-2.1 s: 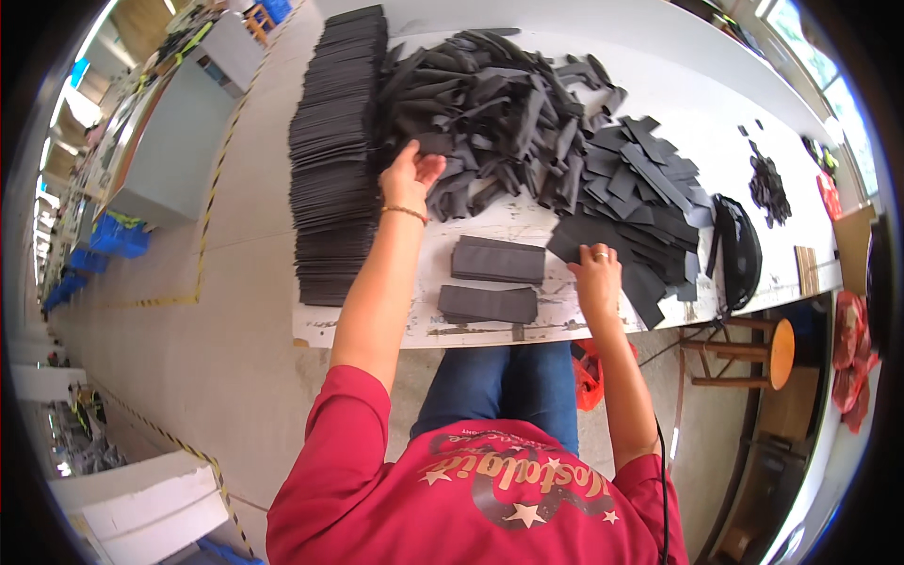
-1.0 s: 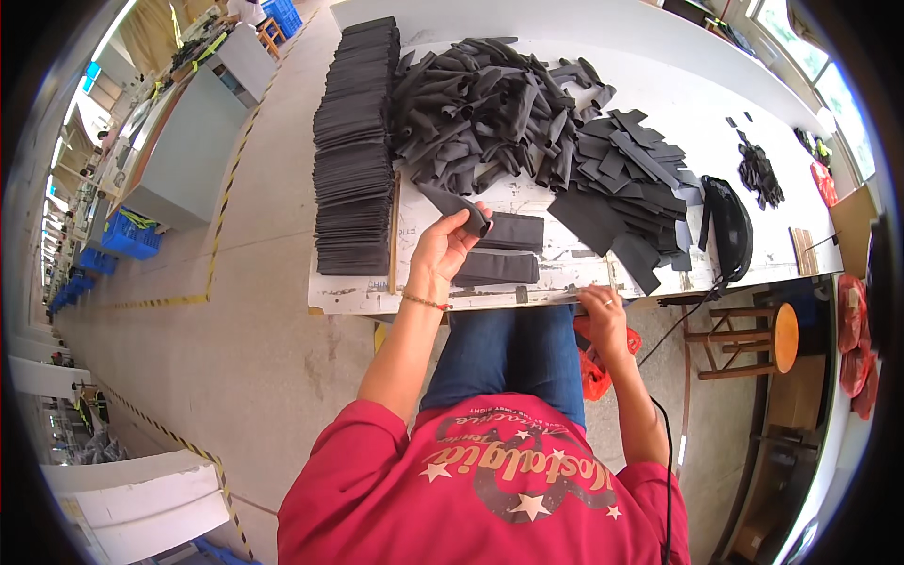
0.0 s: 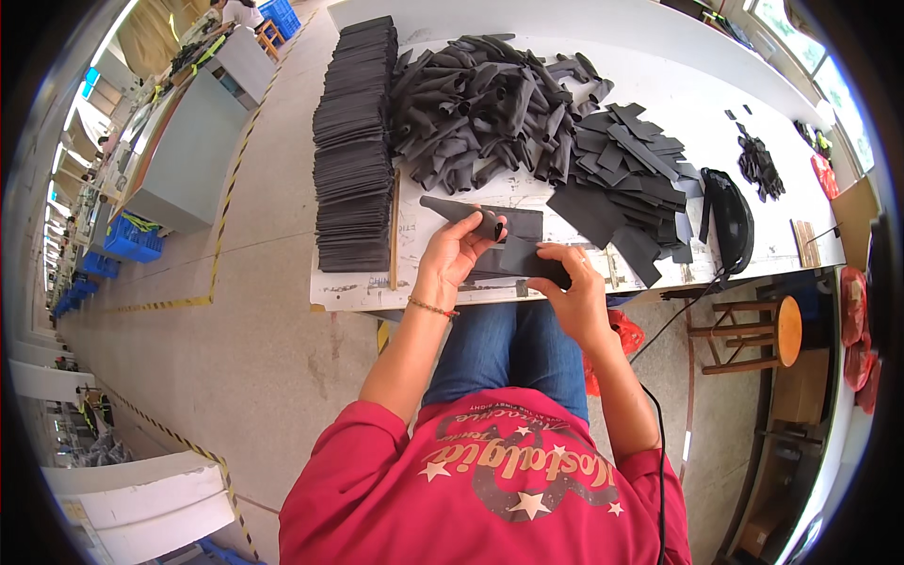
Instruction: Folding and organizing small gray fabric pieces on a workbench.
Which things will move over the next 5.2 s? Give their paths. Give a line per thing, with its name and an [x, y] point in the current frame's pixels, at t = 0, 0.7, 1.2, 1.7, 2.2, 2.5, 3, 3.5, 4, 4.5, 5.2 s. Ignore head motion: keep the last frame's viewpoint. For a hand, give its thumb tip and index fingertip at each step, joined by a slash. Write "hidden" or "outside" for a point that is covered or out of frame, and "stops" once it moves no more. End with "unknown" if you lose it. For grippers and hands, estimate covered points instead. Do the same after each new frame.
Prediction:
gray fabric sleeve: [463, 216] [473, 218] [463, 219] [462, 221] [465, 234] [464, 233] [459, 233] [458, 229] [474, 232] [471, 234] [474, 244]
flat dark gray insert strip: [534, 261] [528, 235] [531, 240] [523, 263] hidden hidden hidden hidden hidden hidden hidden
left hand: [475, 212]/[479, 209] [492, 221]/[500, 209] [504, 228]/[489, 201] [497, 215]/[517, 221] [491, 224]/[513, 221] [473, 218]/[497, 210] [457, 214]/[483, 203] [453, 210]/[482, 194] [431, 220]/[439, 216] [424, 214]/[434, 209] [417, 215]/[426, 211]
right hand: [535, 282]/[544, 244] [545, 250]/[541, 234] [531, 254]/[531, 231] [523, 275]/[529, 257] [518, 276]/[521, 264] [523, 268]/[523, 258] [515, 265]/[514, 257] [503, 245]/[513, 238] [521, 236]/[522, 237] [509, 249]/[514, 248] [514, 255]/[518, 259]

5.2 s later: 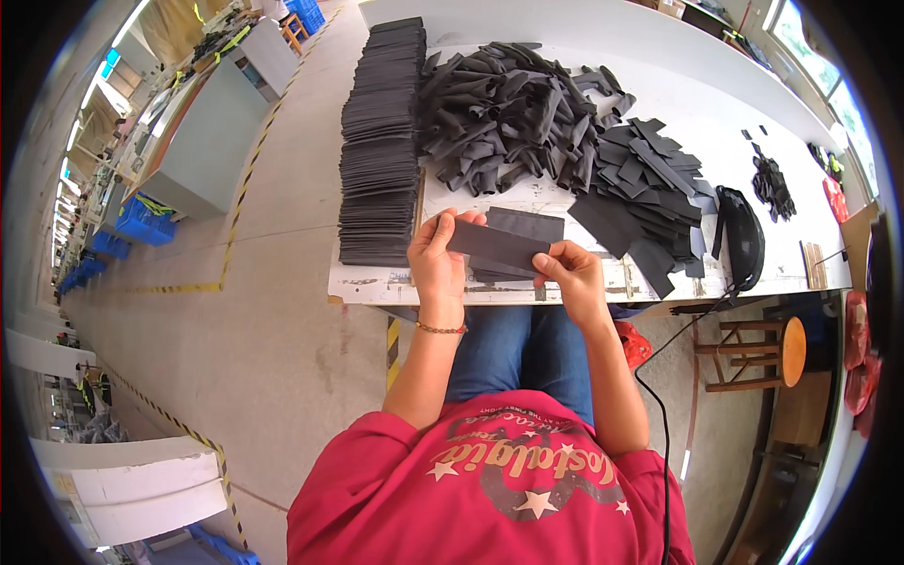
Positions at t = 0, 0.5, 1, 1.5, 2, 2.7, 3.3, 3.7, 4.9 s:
gray fabric sleeve: [497, 246] [507, 255] [493, 250] [487, 250] [485, 252] [475, 244] [525, 228] [535, 233] [535, 233]
flat dark gray insert strip: hidden hidden hidden hidden hidden hidden hidden [589, 232] [553, 261]
left hand: [446, 213]/[454, 210] [458, 218]/[464, 220] [473, 220]/[465, 205] [469, 221]/[482, 210] [466, 223]/[483, 213] [443, 215]/[458, 206] [500, 216]/[494, 210] [445, 125]/[439, 130] [485, 204]/[486, 196]
right hand: [537, 258]/[540, 263] [549, 249]/[545, 253] [536, 263]/[535, 255] [530, 263]/[530, 260] [527, 264]/[530, 264] [538, 249]/[534, 238] [565, 231]/[571, 235] [590, 250]/[598, 230] [550, 281]/[567, 265]

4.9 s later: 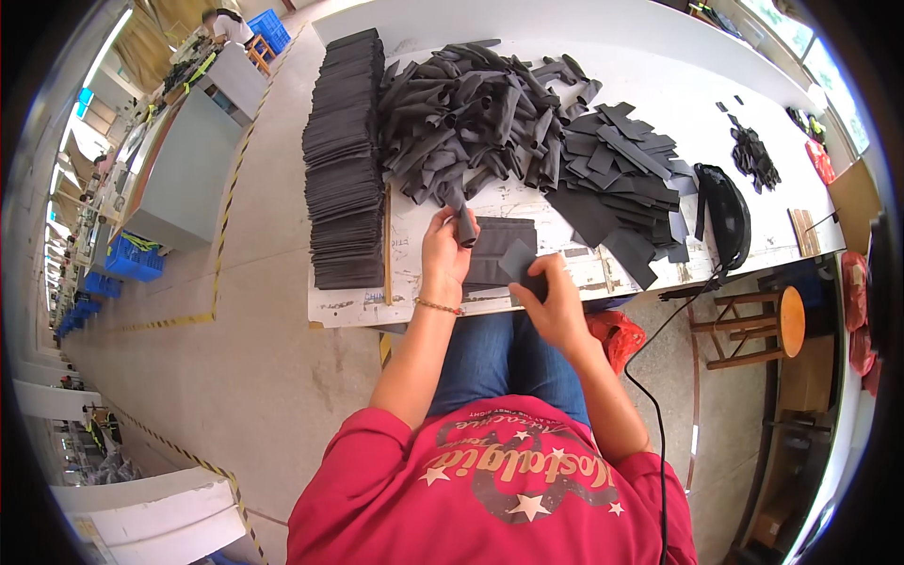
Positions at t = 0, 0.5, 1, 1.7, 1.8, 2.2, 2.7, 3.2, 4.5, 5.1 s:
gray fabric sleeve: [459, 212] [457, 213] [460, 222] [458, 227] [452, 230] [441, 240] [464, 249] [457, 242] [494, 222] [502, 245]
flat dark gray insert strip: [524, 267] [516, 275] [521, 266] [523, 248] [517, 255] [500, 265] hidden hidden hidden hidden
left hand: [452, 214]/[452, 205] [458, 216]/[468, 214] [467, 225]/[472, 220] [483, 239]/[481, 215] [482, 234]/[481, 210] [473, 231]/[493, 223] [457, 221]/[479, 213] [465, 229]/[490, 222] [457, 203]/[457, 201] [427, 144]/[415, 145]
right hand: [523, 287]/[538, 270] [514, 295]/[521, 258] [528, 285]/[531, 255] [521, 266]/[525, 232] [511, 268]/[516, 231] [505, 281]/[510, 258] [520, 281]/[525, 272] [512, 276]/[516, 268] [532, 215]/[535, 215] [583, 239]/[590, 221]

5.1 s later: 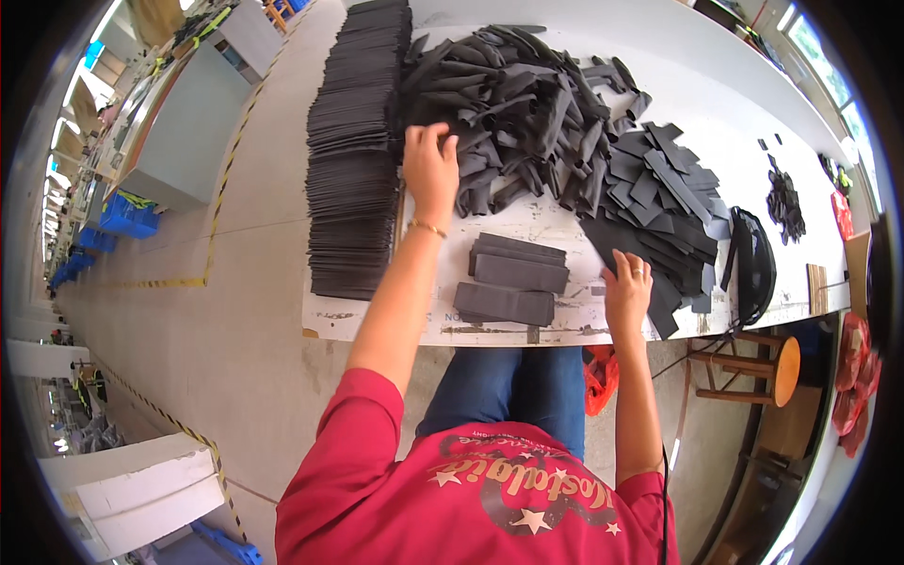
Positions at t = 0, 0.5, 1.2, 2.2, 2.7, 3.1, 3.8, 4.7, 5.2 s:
gray fabric sleeve: hidden [462, 193] [487, 248] [496, 268] [499, 270] [499, 269] [496, 268] [469, 285] [462, 284]
flat dark gray insert strip: [607, 246] [622, 259] [558, 311] [556, 310] [558, 308] [555, 312] [556, 314] [530, 325] hidden
left hand: [448, 143]/[434, 141] [448, 170]/[461, 185] [491, 246]/[495, 239] [497, 267]/[512, 258] [499, 268]/[517, 263] [496, 265]/[516, 263] [496, 267]/[514, 264] [507, 283]/[520, 254] [497, 281]/[520, 283]
right hand: [607, 272]/[617, 254] [629, 287]/[642, 259] [550, 335]/[577, 301] [569, 325]/[576, 313] [576, 322]/[581, 314] [573, 325]/[578, 317] [573, 326]/[578, 317] [518, 333]/[535, 304] [518, 337]/[528, 327]

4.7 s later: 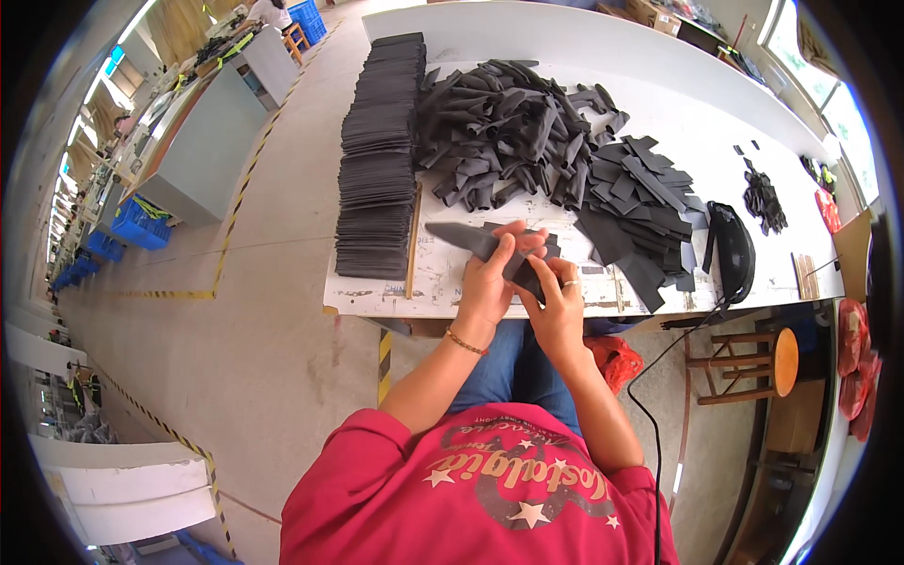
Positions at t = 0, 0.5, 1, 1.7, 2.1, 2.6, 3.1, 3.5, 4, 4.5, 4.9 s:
gray fabric sleeve: [479, 243] [472, 244] [481, 250] [481, 251] [483, 247] [510, 257] [508, 262] [504, 263] [495, 264] [487, 268] [501, 266]
left hand: [510, 236]/[520, 219] [502, 241]/[520, 245] [505, 241]/[525, 237] [487, 234]/[508, 223] [485, 228]/[507, 218] [480, 235]/[491, 231] [465, 232]/[478, 231] [458, 237]/[468, 237] [473, 241]/[487, 230] [466, 242]/[486, 244] [481, 242]/[477, 234]
right hand: [520, 288]/[533, 257] [521, 293]/[528, 279] [532, 301]/[538, 280] [535, 279]/[537, 275] [528, 273]/[534, 272] [554, 268]/[558, 271] [551, 260]/[554, 261] [568, 254]/[548, 255] [539, 273]/[542, 270] [529, 278]/[535, 277] [541, 265]/[547, 264]

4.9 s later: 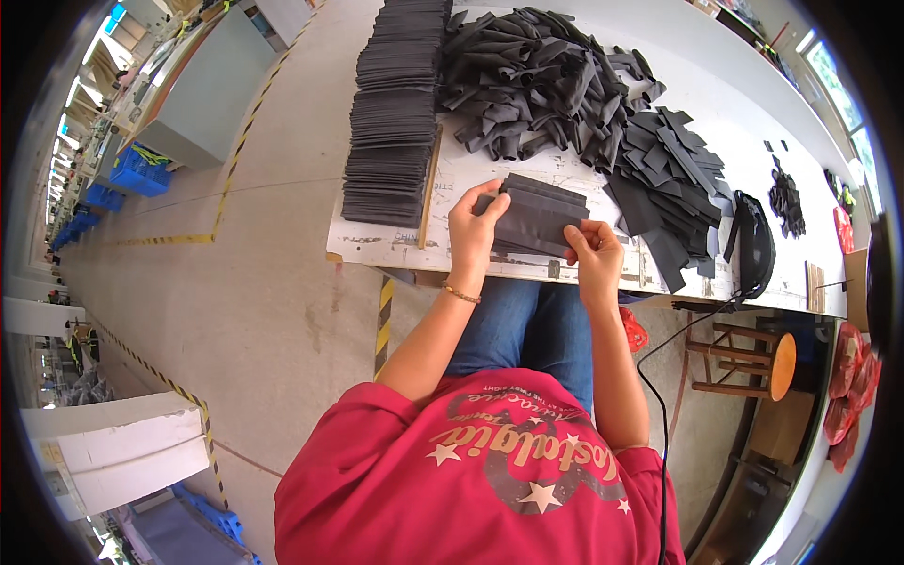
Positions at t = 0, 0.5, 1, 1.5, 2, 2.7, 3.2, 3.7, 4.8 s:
gray fabric sleeve: hidden hidden hidden hidden hidden [500, 148] [513, 165] [503, 178] [515, 180]
flat dark gray insert strip: hidden hidden hidden hidden [599, 198] [577, 219] [570, 232] [569, 243] [582, 219]
left hand: [506, 197]/[502, 187] [514, 226]/[495, 205] [536, 218]/[546, 188] [532, 189]/[537, 166] [457, 108]/[451, 121] [495, 163]/[499, 159] [510, 167]/[520, 171] [511, 177]/[517, 177] [544, 192]/[537, 179]
right hand: [569, 229]/[575, 229] [563, 247]/[580, 242] [564, 210]/[569, 192] [591, 211]/[601, 193] [611, 226]/[612, 223] [572, 247]/[595, 247] [570, 256]/[586, 230] [562, 261]/[582, 232] [574, 237]/[592, 212]

